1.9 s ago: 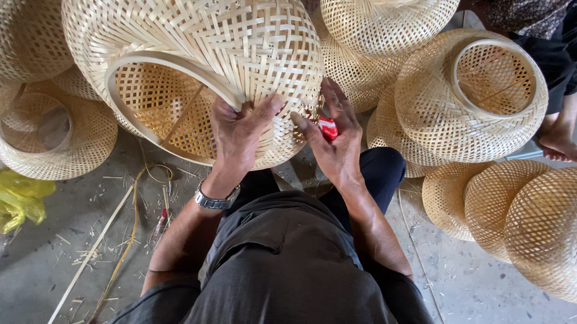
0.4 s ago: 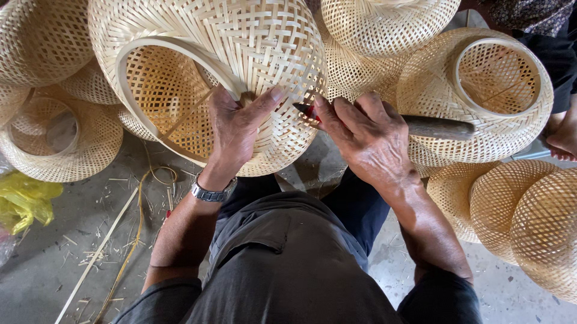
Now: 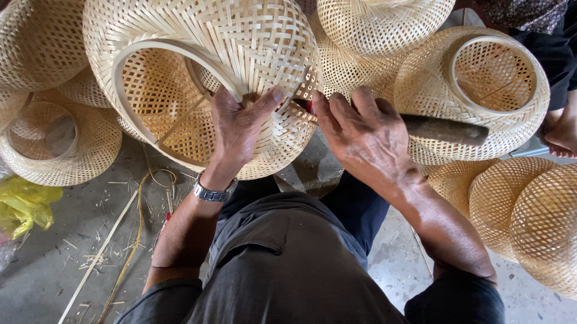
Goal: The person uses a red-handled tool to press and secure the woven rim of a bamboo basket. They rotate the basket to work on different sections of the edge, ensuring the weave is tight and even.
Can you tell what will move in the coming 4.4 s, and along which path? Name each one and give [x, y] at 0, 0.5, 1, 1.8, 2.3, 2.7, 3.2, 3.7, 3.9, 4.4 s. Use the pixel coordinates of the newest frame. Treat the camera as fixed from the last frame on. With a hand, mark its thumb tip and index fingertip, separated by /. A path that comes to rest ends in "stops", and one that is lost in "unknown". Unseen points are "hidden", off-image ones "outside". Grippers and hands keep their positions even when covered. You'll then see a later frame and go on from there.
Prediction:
woven bamboo basket: [202, 72] [209, 68] [198, 62] [154, 65] [159, 71] [161, 70] [160, 70] [155, 68] [156, 69] [161, 69]
knife with long dark handle: [401, 124] hidden hidden [314, 175] [294, 160] [294, 164] [300, 170] [309, 165] [306, 164] [296, 162]
small red glue bottle: [309, 106] [320, 128] [337, 137] [302, 120] [285, 119] [282, 119] [286, 125] [304, 115] [312, 114] [307, 115]
left hand: [279, 94]/[270, 79] [272, 93]/[264, 85] [272, 93]/[266, 96] [263, 86]/[253, 80] [260, 90]/[250, 84] [264, 91]/[253, 85] [262, 93]/[255, 87] [255, 90]/[238, 77] stops
right hand: [328, 116]/[321, 94] [311, 137]/[319, 111] [299, 138]/[306, 113] [303, 130]/[295, 117] [278, 132]/[285, 102] [278, 132]/[281, 103] [292, 121]/[279, 105] [299, 122]/[301, 99] [290, 112]/[295, 92] [283, 128]/[279, 92]

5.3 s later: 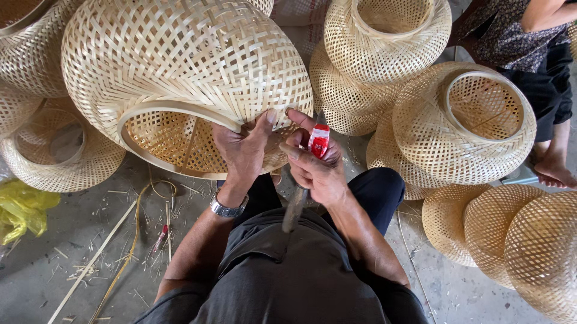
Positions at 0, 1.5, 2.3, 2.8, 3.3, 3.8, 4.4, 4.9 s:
woven bamboo basket: [187, 83] [220, 94] [226, 97] [212, 92] [195, 85] [196, 88] [202, 90] [196, 100]
knife with long dark handle: [305, 180] [328, 168] [331, 179] [340, 198] [348, 169] [327, 162] [321, 165] [322, 169]
small red glue bottle: [319, 141] [333, 132] [341, 138] [346, 132] [351, 127] [324, 117] [315, 123] [318, 135]
left hand: [270, 113]/[256, 102] [281, 117]/[273, 114] [264, 85]/[262, 75] [254, 68]/[256, 58] [261, 78]/[261, 61] [263, 101]/[264, 84] [266, 110]/[267, 94] [285, 128]/[254, 84]
right hand: [293, 154]/[293, 118] [300, 144]/[328, 100] [311, 145]/[337, 103] [339, 151]/[332, 140] [315, 129]/[344, 97] [296, 112]/[312, 80] [290, 121]/[315, 90] [303, 132]/[317, 102]

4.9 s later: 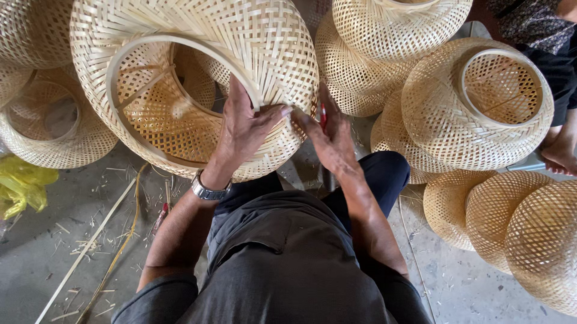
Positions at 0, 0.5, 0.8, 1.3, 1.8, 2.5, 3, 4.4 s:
woven bamboo basket: [195, 76] [204, 75] [210, 75] [208, 76] [206, 77] [225, 74] [204, 57] [212, 53]
knife with long dark handle: [326, 153] [335, 132] [342, 116] [342, 113] [340, 116] [351, 135] hidden hidden
small red glue bottle: [323, 117] [331, 125] [319, 124] [308, 127] [308, 125] [346, 102] [329, 110] [348, 91]
left hand: [289, 108]/[257, 59] [283, 113]/[256, 63] [286, 117]/[257, 58] [282, 116]/[257, 59] [283, 115]/[256, 59] [245, 45]/[247, 26] [263, 54]/[253, 31] [269, 72]/[262, 45]
right hand: [307, 113]/[322, 82] [296, 122]/[299, 97] [297, 129]/[288, 117] [301, 118]/[282, 116] [300, 117]/[284, 117] [307, 117]/[333, 58] [292, 100]/[345, 59] [309, 93]/[351, 42]

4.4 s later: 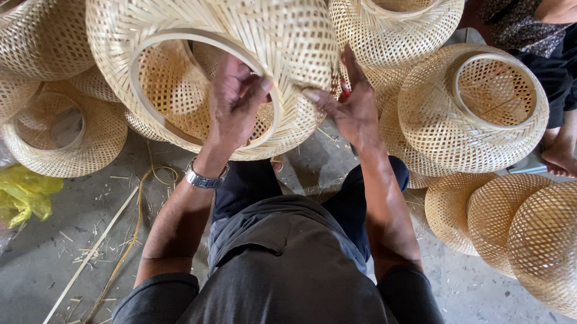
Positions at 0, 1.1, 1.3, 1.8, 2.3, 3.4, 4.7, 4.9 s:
woven bamboo basket: [213, 58] [218, 68] [213, 70] [210, 73] [206, 74] [203, 66] [207, 55] [198, 53]
knife with long dark handle: hidden hidden [320, 179] [313, 178] [309, 179] hidden [351, 150] [337, 154]
small red glue bottle: [345, 94] [358, 145] [332, 152] [322, 152] [317, 153] [339, 122] [359, 119] [350, 125]
left hand: [268, 76]/[261, 50] [290, 109]/[274, 79] [289, 110]/[278, 85] [286, 112]/[276, 90] [284, 115]/[269, 87] [268, 105]/[261, 79] [241, 38]/[247, 34] [246, 50]/[254, 47]
right hand: [307, 96]/[348, 46] [323, 143]/[325, 120] [304, 161]/[306, 117] [294, 162]/[298, 110] [292, 166]/[294, 112] [308, 114]/[322, 88] [331, 111]/[344, 84] [321, 118]/[325, 91]

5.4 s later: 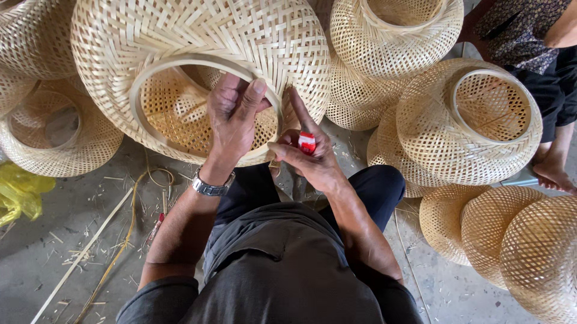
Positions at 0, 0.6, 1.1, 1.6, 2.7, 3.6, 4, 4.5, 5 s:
woven bamboo basket: [200, 65] [196, 67] [194, 67] [203, 66] [205, 69] [200, 67] [209, 77] stops
knife with long dark handle: [301, 171] [295, 170] [319, 163] [369, 110] hidden [370, 108] [371, 107] [366, 111] [367, 106]
small red glue bottle: [307, 143] [303, 144] [313, 145] [304, 102] hidden [314, 98] [317, 98] [321, 97] [333, 91]
left hand: [259, 83]/[260, 79] [249, 86]/[251, 78] [241, 83]/[248, 79] [250, 73]/[256, 58] [246, 74]/[255, 64] [278, 102]/[257, 66] [276, 104]/[257, 68] stops
right hand: [275, 151]/[297, 95] [276, 155]/[289, 99] [317, 127]/[302, 96] [308, 107]/[298, 68] [326, 65]/[323, 37] [301, 112]/[299, 54] [305, 88]/[291, 68] [312, 107]/[310, 58] [311, 108]/[294, 81]

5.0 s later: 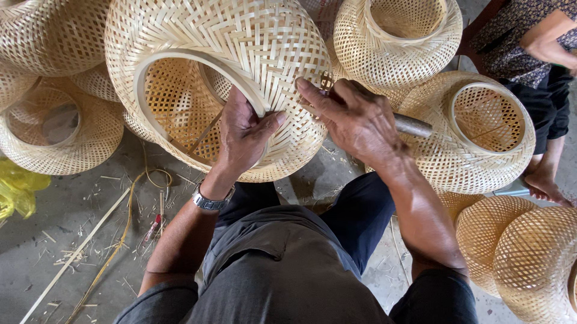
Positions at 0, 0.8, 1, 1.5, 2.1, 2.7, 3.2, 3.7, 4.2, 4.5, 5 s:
woven bamboo basket: [218, 79] [219, 79] [221, 78] [224, 78] [231, 78] [235, 80] [244, 81] [229, 75] [235, 80] [235, 82] [229, 81]
knife with long dark handle: [371, 115] [359, 133] [356, 138] [349, 147] [352, 128] [359, 124] [371, 140] [353, 157] [356, 126] [363, 123] [355, 127]
small red glue bottle: [339, 99] [353, 91] [345, 102] [349, 114] [327, 132] [310, 135] [368, 99] [355, 125] [334, 131] [325, 130] [323, 134]
left hand: [283, 114]/[266, 75] [264, 94]/[265, 92] [271, 99]/[269, 96] [291, 118]/[284, 95] [297, 122]/[286, 74] [295, 131]/[287, 81] [262, 86]/[269, 70] [282, 83]/[284, 76] [286, 87]/[288, 78] [286, 87]/[290, 73] [286, 89]/[285, 76]
right hand: [316, 115]/[302, 88] [341, 90]/[342, 71] [309, 110]/[328, 66] [313, 117]/[339, 74] [311, 132]/[297, 109] [313, 138]/[293, 121] [327, 109]/[351, 59] [319, 129]/[349, 88] [311, 137]/[318, 118] [306, 141]/[309, 115] [305, 137]/[301, 111]

